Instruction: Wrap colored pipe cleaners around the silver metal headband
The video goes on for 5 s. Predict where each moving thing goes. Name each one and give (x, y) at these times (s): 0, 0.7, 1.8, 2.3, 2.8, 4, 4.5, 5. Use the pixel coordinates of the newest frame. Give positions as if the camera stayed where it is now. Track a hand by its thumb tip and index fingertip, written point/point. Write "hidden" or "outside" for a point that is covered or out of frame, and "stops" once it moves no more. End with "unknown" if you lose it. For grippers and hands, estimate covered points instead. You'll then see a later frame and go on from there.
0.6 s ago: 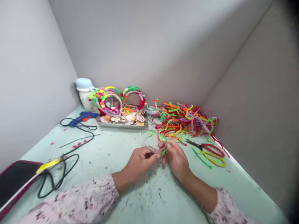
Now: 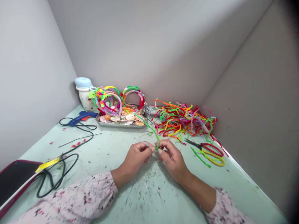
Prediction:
green pipe cleaner: (150, 128) (151, 127) (145, 131) (133, 144) (133, 146) (132, 149) (133, 151) (136, 145)
left hand: (155, 148)/(156, 151) (153, 146)/(153, 150) (152, 144)/(150, 155) (151, 146)/(150, 155) (152, 145)/(150, 153) (152, 144)/(150, 153) (153, 147)/(151, 152) (159, 151)/(155, 151)

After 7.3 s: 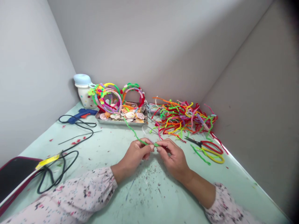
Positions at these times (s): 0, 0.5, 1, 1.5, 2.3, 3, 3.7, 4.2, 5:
green pipe cleaner: (137, 137) (136, 137) (138, 137) (137, 137) (139, 135) (141, 133) (146, 134) (143, 133) (143, 134)

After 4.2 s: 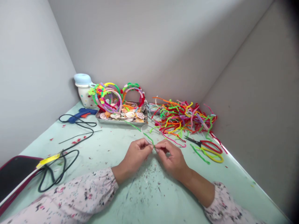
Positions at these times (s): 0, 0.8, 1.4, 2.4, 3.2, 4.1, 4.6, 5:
green pipe cleaner: (143, 133) (143, 133) (142, 133) (142, 133) (146, 132) (153, 134) (160, 132) (165, 128)
right hand: (158, 150)/(155, 149) (159, 149)/(156, 148) (158, 150)/(156, 149) (158, 148)/(154, 145) (157, 151)/(151, 141) (159, 146)/(155, 138) stops

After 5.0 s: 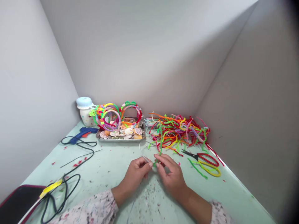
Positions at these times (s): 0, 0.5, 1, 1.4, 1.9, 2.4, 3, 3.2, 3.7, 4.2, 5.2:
green pipe cleaner: (161, 146) (157, 144) (157, 144) (155, 144) (152, 142) (152, 141) (149, 146) (146, 147) (144, 144) (143, 144) (133, 170)
left hand: (153, 163)/(151, 169) (151, 161)/(149, 168) (150, 160)/(149, 167) (149, 158)/(150, 166) (150, 161)/(150, 167) (151, 160)/(150, 168) (151, 166)/(154, 162) (151, 166)/(154, 165) (150, 162)/(152, 162) stops
right hand: (159, 165)/(154, 157) (161, 162)/(160, 155) (155, 166)/(154, 164) (157, 165)/(154, 161) (157, 166)/(154, 162) (158, 164)/(156, 162) (157, 166)/(154, 164) (157, 165)/(154, 163) (158, 163)/(156, 159) stops

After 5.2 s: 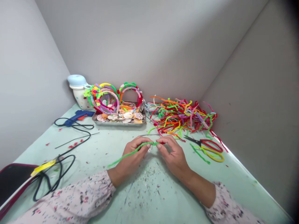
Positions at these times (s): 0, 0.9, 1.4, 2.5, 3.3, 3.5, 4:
green pipe cleaner: (131, 153) (134, 163) (140, 167) (139, 169) (139, 169) (142, 164) (153, 146)

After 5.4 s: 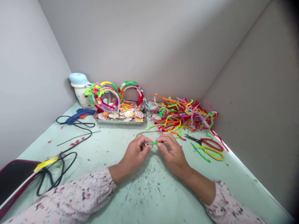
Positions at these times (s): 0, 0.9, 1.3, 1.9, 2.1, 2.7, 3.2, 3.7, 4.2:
green pipe cleaner: (154, 144) (154, 143) (154, 143) (154, 145) (154, 145) (154, 144) (148, 139) (148, 137) (150, 136)
left hand: (151, 145)/(152, 145) (151, 145)/(152, 145) (150, 145)/(152, 145) (151, 146)/(153, 146) (150, 146)/(154, 146) (151, 145)/(153, 137) (153, 145)/(155, 148) (151, 141)/(150, 151) (151, 140)/(149, 151)
right hand: (160, 143)/(157, 143) (159, 143)/(157, 143) (159, 143)/(157, 143) (157, 146)/(155, 144) (157, 146)/(155, 144) (159, 146)/(158, 144) (160, 145)/(158, 143) (158, 147)/(155, 145) (157, 149)/(153, 146)

